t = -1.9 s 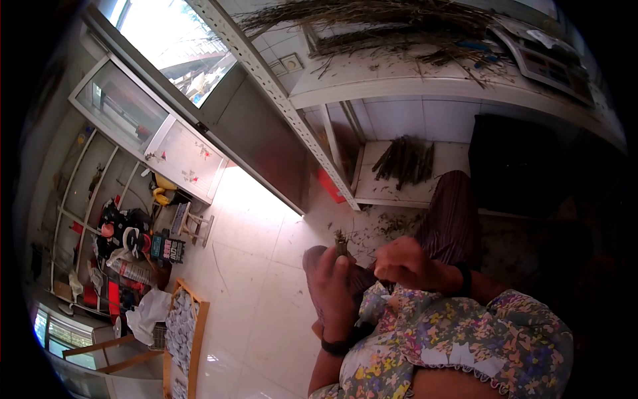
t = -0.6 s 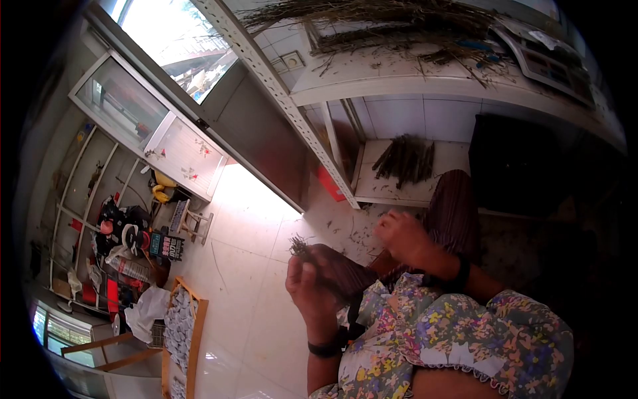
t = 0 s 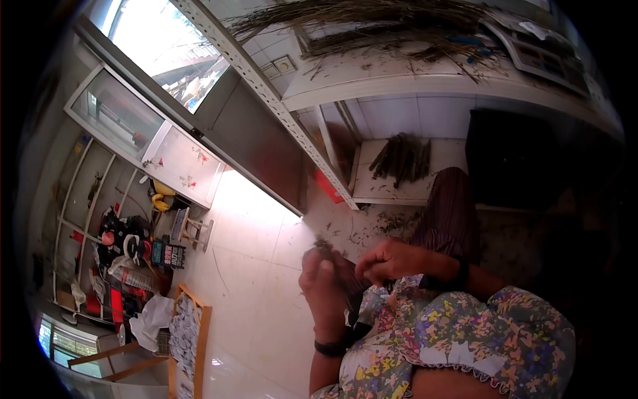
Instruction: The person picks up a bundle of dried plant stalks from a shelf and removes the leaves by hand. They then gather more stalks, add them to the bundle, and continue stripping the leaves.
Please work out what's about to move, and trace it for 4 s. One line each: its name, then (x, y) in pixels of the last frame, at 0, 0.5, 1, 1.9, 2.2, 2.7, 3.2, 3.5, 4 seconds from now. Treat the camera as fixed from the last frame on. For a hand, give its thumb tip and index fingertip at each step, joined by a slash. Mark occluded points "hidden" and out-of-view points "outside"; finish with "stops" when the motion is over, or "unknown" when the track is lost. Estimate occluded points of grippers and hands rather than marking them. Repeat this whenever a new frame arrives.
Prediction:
bundle of dried plant stalks: (333, 265) (334, 269) (363, 266) (354, 255) (344, 255) (322, 260) (314, 265) (300, 270) (301, 269)
left hand: (328, 262)/(333, 254) (327, 263)/(333, 256) (359, 279)/(362, 260) (353, 265)/(350, 252) (341, 259)/(337, 250) (318, 263)/(316, 253) (310, 265)/(304, 257) (299, 267)/(293, 260) (296, 266)/(291, 261)
right hand: (366, 273)/(357, 277) (414, 235)/(363, 213) (369, 268)/(351, 220) (366, 252)/(352, 218) (367, 260)/(339, 248) (367, 263)/(343, 256) (369, 255)/(356, 249) (382, 228)/(378, 225) (426, 176)/(420, 168)

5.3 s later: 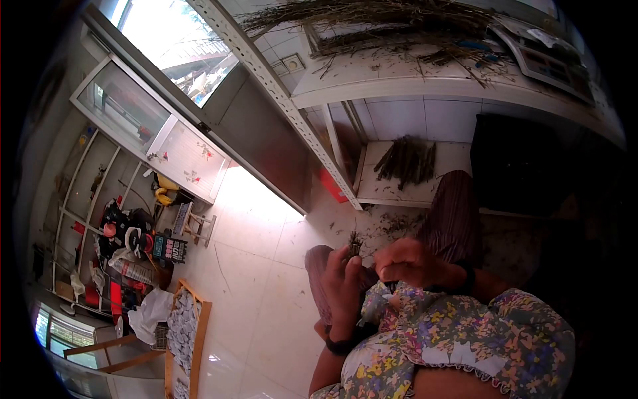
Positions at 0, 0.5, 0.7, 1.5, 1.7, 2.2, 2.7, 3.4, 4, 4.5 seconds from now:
bundle of dried plant stalks: (355, 253) (349, 252) (347, 250) (337, 269) (327, 268) (327, 263) (331, 265) (349, 270) (350, 270) (361, 255)
left hand: (356, 259)/(351, 247) (352, 260)/(345, 251) (345, 256)/(344, 249) (325, 256)/(332, 249) (315, 256)/(321, 247) (313, 253)/(318, 244) (318, 253)/(328, 242) (345, 261)/(347, 256) (343, 259)/(348, 245) (364, 263)/(356, 249)
right hand: (380, 275)/(383, 275) (379, 291)/(385, 288) (376, 287)/(380, 284) (395, 200)/(395, 217) (394, 200)/(394, 216) (392, 290)/(379, 291) (422, 214)/(381, 220) (386, 229)/(376, 205) (370, 258)/(368, 253) (376, 251)/(373, 247)

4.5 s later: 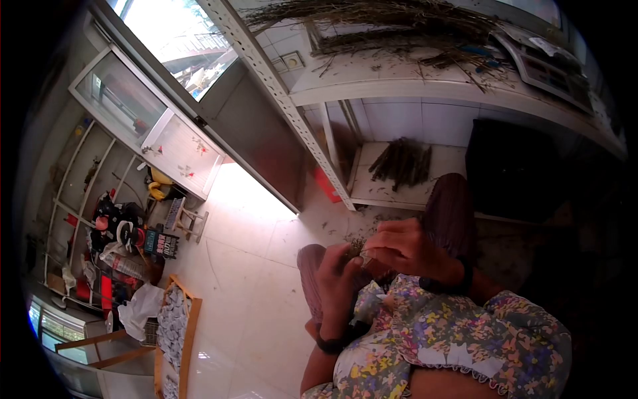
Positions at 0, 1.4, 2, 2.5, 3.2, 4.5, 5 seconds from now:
bundle of dried plant stalks: (357, 253) (347, 252) (348, 253) (350, 256) (329, 260) (357, 254) (358, 253)
left hand: (359, 262)/(352, 248) (349, 258)/(351, 248) (352, 259)/(354, 250) (339, 254)/(339, 245) (321, 256)/(325, 245) (356, 264)/(354, 253) (359, 263)/(353, 253)
right hand: (372, 250)/(370, 246) (366, 260)/(367, 256) (367, 272)/(366, 270) (366, 270)/(363, 268) (359, 278)/(355, 272) (370, 247)/(369, 242) (370, 252)/(371, 245)

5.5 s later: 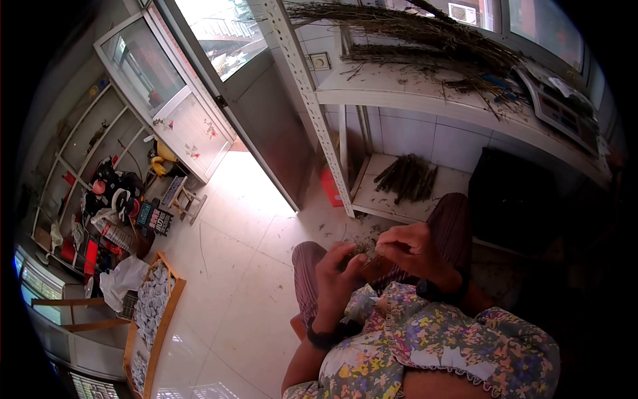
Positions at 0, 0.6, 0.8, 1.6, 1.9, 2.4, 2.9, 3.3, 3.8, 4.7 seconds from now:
bundle of dried plant stalks: (363, 250) (361, 252) (364, 253) (364, 253) (358, 252) (368, 254) (369, 253) (367, 254) (345, 253) (358, 252)
left hand: (363, 258)/(356, 248) (362, 260)/(355, 251) (363, 261)/(358, 252) (364, 262)/(359, 253) (362, 260)/(357, 255) (365, 262)/(359, 251) (369, 261)/(364, 251) (366, 263)/(361, 252) (346, 257)/(343, 250) (359, 257)/(352, 246)
right hand: (380, 248)/(381, 245) (385, 248)/(386, 246) (382, 259)/(383, 256) (389, 250)/(389, 248) (394, 254)/(393, 251) (386, 254)/(386, 251) (383, 251)/(383, 248) (384, 253)/(384, 251) (386, 257)/(381, 248) (372, 260)/(374, 256)

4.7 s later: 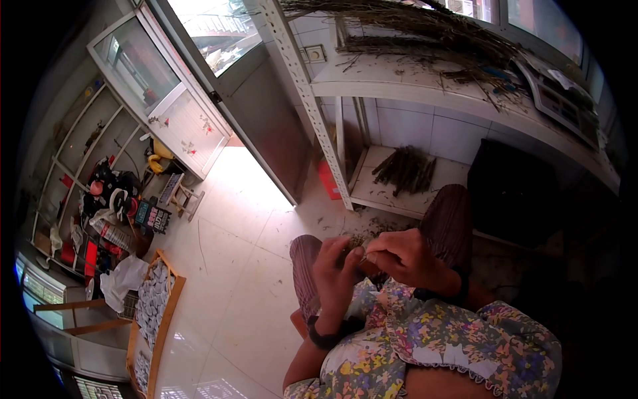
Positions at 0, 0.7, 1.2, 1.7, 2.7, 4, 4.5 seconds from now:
right hand: (372, 255)/(373, 251) (373, 252)/(371, 248) (379, 238)/(380, 233) (378, 238)/(375, 236) (371, 258)/(366, 249) (375, 248)/(371, 245) (380, 243)/(376, 240)

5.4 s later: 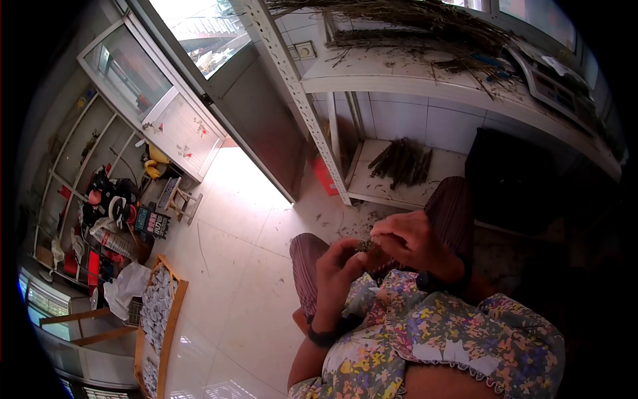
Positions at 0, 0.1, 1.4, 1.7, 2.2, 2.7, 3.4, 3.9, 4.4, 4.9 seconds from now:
bundle of dried plant stalks: (366, 247) (365, 247) (350, 245) (348, 245) (345, 245) (338, 264) hidden hidden (327, 272) (318, 247)
left hand: (363, 255)/(360, 243) (362, 255)/(360, 243) (343, 244)/(347, 235) (341, 243)/(346, 233) (338, 241)/(344, 234) (341, 263)/(337, 247) unknown
right hand: (378, 236)/(378, 232) (377, 234)/(379, 230) (367, 248)/(366, 245) (367, 249)/(364, 246) (362, 253)/(357, 246) (375, 239)/(372, 247) unknown

